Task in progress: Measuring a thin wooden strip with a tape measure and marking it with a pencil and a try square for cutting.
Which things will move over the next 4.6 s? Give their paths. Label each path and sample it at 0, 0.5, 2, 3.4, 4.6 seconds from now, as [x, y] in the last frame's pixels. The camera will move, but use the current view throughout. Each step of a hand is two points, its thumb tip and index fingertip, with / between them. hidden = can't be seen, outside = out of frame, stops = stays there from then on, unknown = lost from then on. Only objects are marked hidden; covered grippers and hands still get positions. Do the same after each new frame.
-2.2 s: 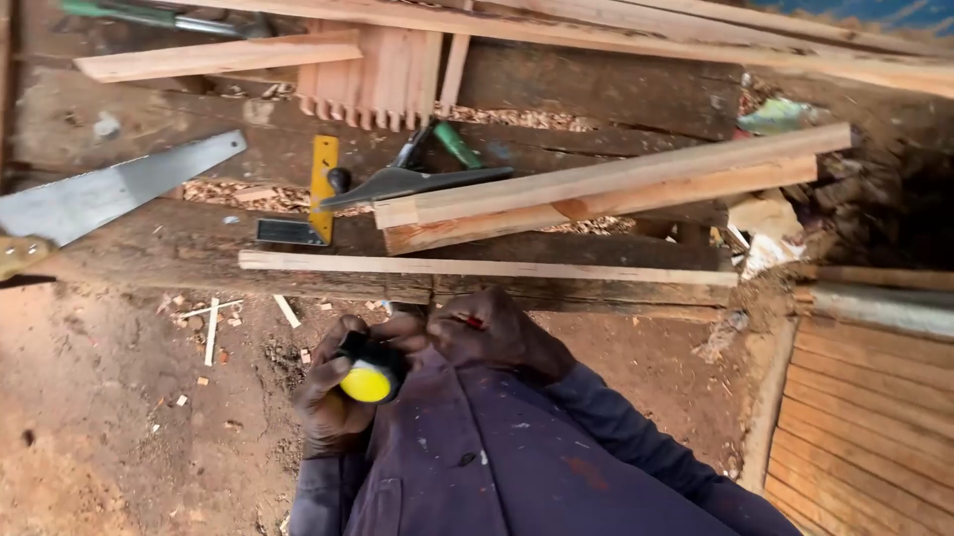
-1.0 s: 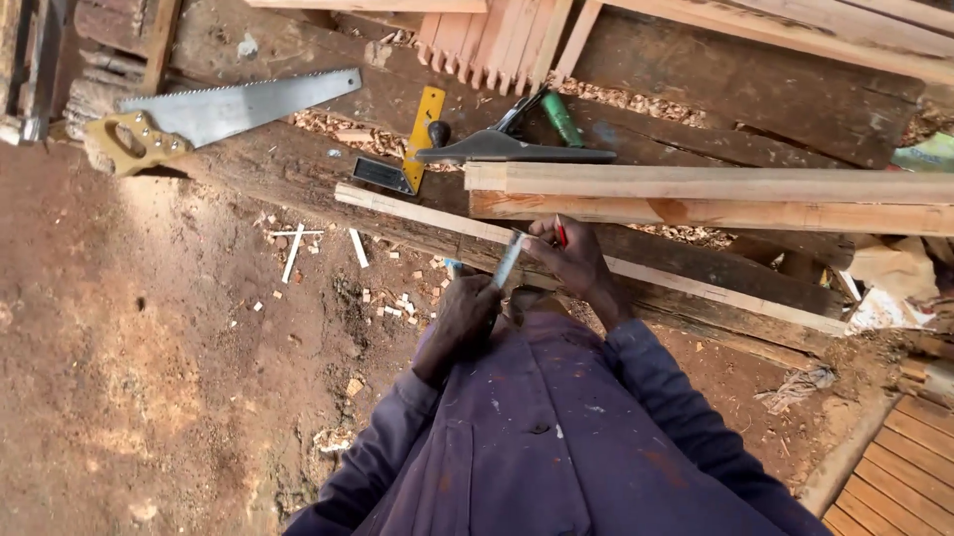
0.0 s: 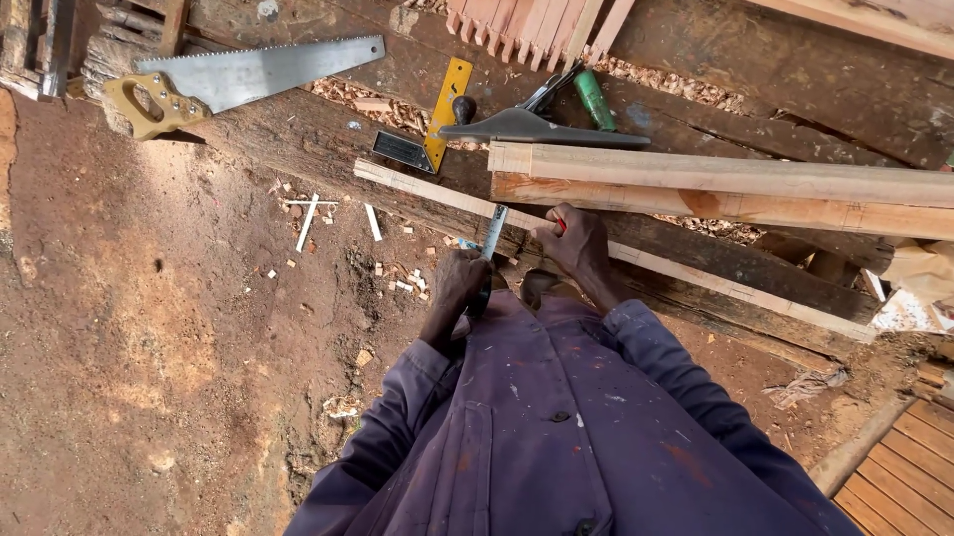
black and yellow tape measure: [479, 298] [480, 298] [471, 269] [482, 237] [494, 246]
red pencil: [560, 225] [560, 225] hidden [829, 227] [817, 242]
medium-length pale wooden slat: [611, 249] [611, 249] [631, 258] [793, 222] [796, 216]
left hand: [489, 266]/[493, 270] [489, 264]/[492, 271] [478, 230]/[484, 248] [502, 196]/[487, 209] [505, 203]/[494, 196]
right hand: [537, 232]/[547, 219] [536, 233]/[546, 219] [639, 267]/[642, 267] [808, 217]/[836, 203] [786, 230]/[785, 234]

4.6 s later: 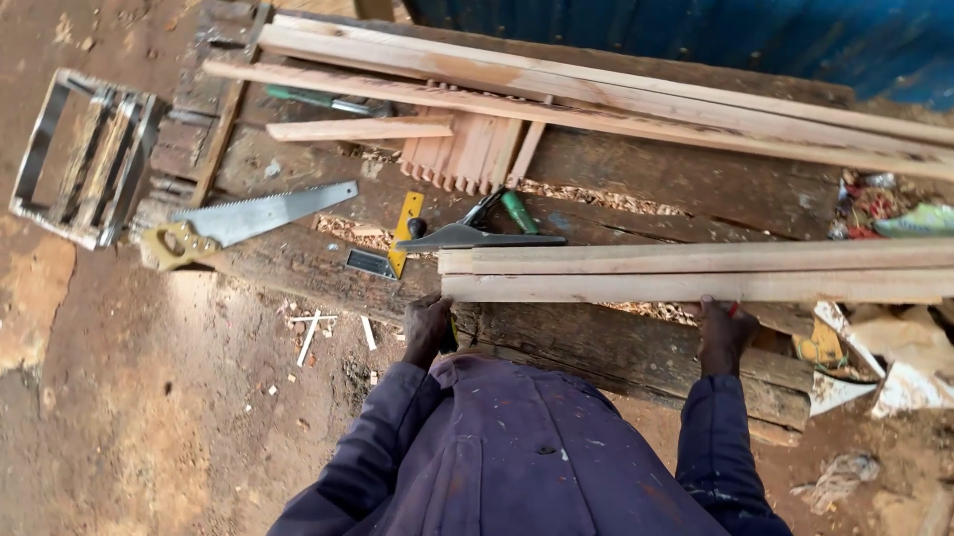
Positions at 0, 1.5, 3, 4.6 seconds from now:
black and yellow tape measure: [446, 333] [389, 350] [297, 121] hidden
red pencil: [733, 308] [517, 313] [395, 310] [325, 265]
medium-length pale wooden slat: [701, 286] [669, 291] stops
long thin wooden strip: [581, 119] [581, 119] [581, 119] [528, 227]
short wooden offcut with angled end: [359, 130] [359, 130] [384, 126] [446, 132]
left hand: [451, 295]/[445, 291] [386, 308]/[398, 323] [332, 121]/[330, 135] [198, 197]/[205, 190]
right hand: [705, 300]/[706, 304] [493, 310]/[495, 336] [384, 294]/[378, 315] [340, 213]/[335, 236]

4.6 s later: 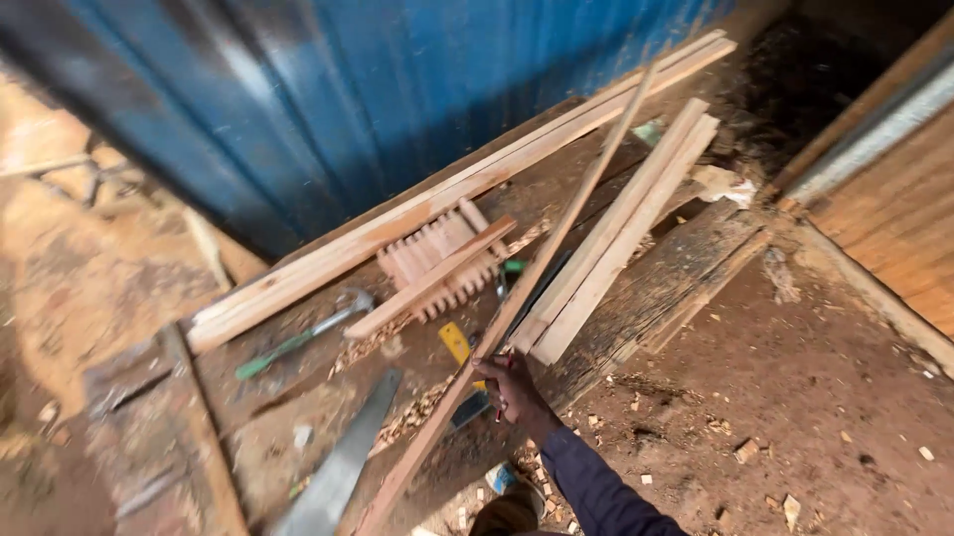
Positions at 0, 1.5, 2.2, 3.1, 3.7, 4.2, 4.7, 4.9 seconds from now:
black and yellow tape measure: hidden outside outside [25, 505] [33, 485] outside outside outside
red pencil: [501, 405] outside outside outside outside outside outside outside
long thin wooden strip: [514, 305] [247, 518] [233, 512] [270, 459] [258, 439] [279, 450] stops
left hand: outside/[273, 529] outside outside [56, 469]/[50, 492] [74, 453]/[84, 478] outside outside outside
right hand: [471, 357]/[484, 377] outside outside outside outside outside outside outside

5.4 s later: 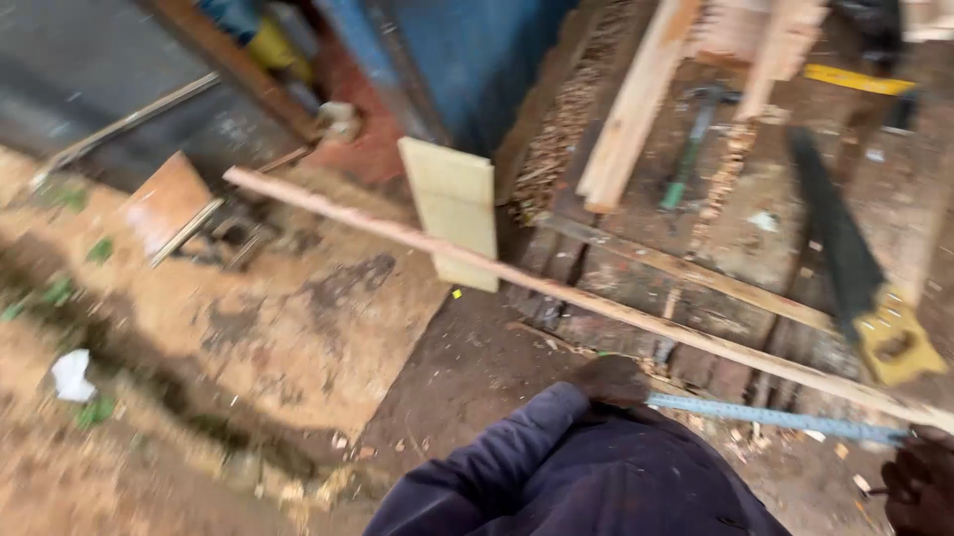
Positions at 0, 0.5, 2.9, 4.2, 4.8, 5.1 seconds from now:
black and yellow tape measure: [626, 390] [662, 408] [688, 361] [694, 358] [662, 355] [699, 364]
red pencil: [864, 469] outside outside outside outside outside
left hand: [655, 421]/[623, 397] [694, 408]/[669, 407] [715, 344]/[701, 336] [731, 353]/[717, 347] [695, 344]/[689, 342] [727, 350]/[724, 349]
right hand: [908, 442]/[915, 428] [942, 471]/[928, 481] outside outside/[934, 479] outside/[925, 476] outside

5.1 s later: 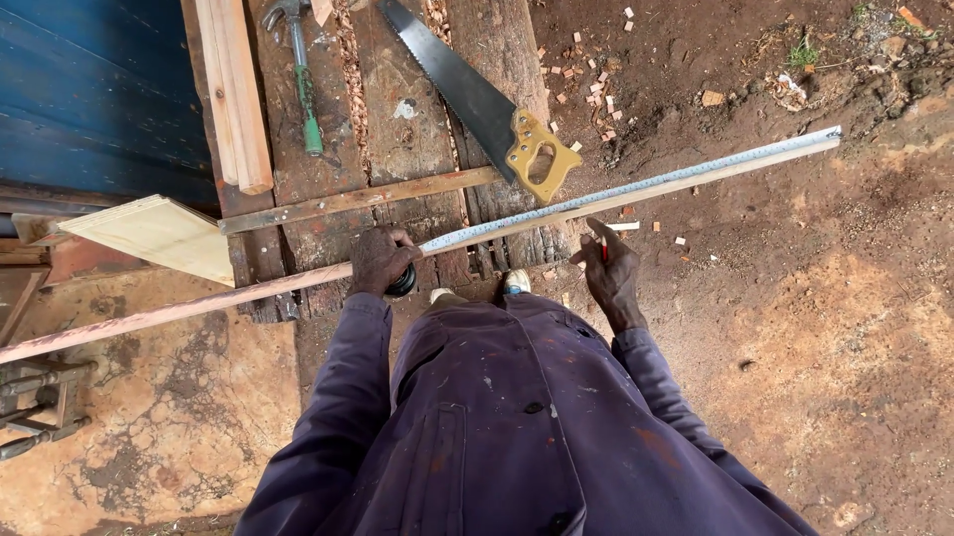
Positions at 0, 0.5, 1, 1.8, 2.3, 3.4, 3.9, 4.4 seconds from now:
red pencil: [604, 253] [567, 245] [568, 245] [571, 246] [564, 247] [499, 238] [512, 218] [506, 226]
right hand: [587, 235]/[585, 224] [559, 245]/[561, 209] [560, 245]/[561, 209] [564, 249]/[564, 210] [546, 243]/[550, 220] [490, 232]/[492, 237] [511, 219]/[505, 245] [507, 232]/[496, 229]

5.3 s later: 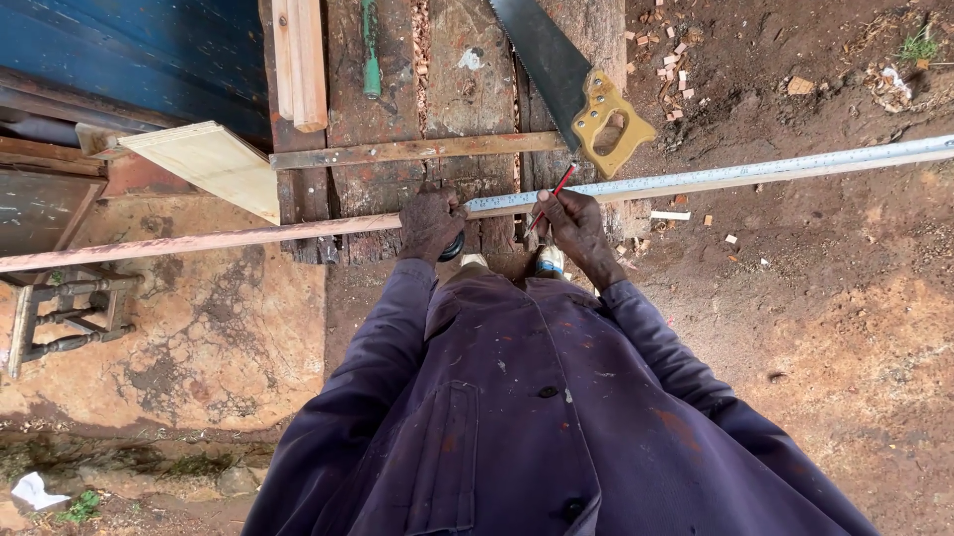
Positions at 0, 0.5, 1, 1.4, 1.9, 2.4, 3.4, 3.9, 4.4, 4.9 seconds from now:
black and yellow tape measure: [450, 244] [453, 245] [456, 244] [456, 243] [456, 242] [455, 243] [553, 232] [590, 231] [405, 247] [251, 260]
red pencil: [552, 198] [524, 199] [525, 205] [524, 205] [525, 202] [525, 202] [678, 223] [674, 218] [514, 216] [447, 212]
right hand: [540, 193]/[530, 211] [506, 203]/[495, 197] [500, 207]/[492, 201] [500, 208]/[491, 203] [500, 207]/[491, 203] [502, 207]/[494, 204] [668, 207]/[639, 221] [652, 198]/[632, 223] [508, 211]/[505, 207] [425, 193]/[421, 223]

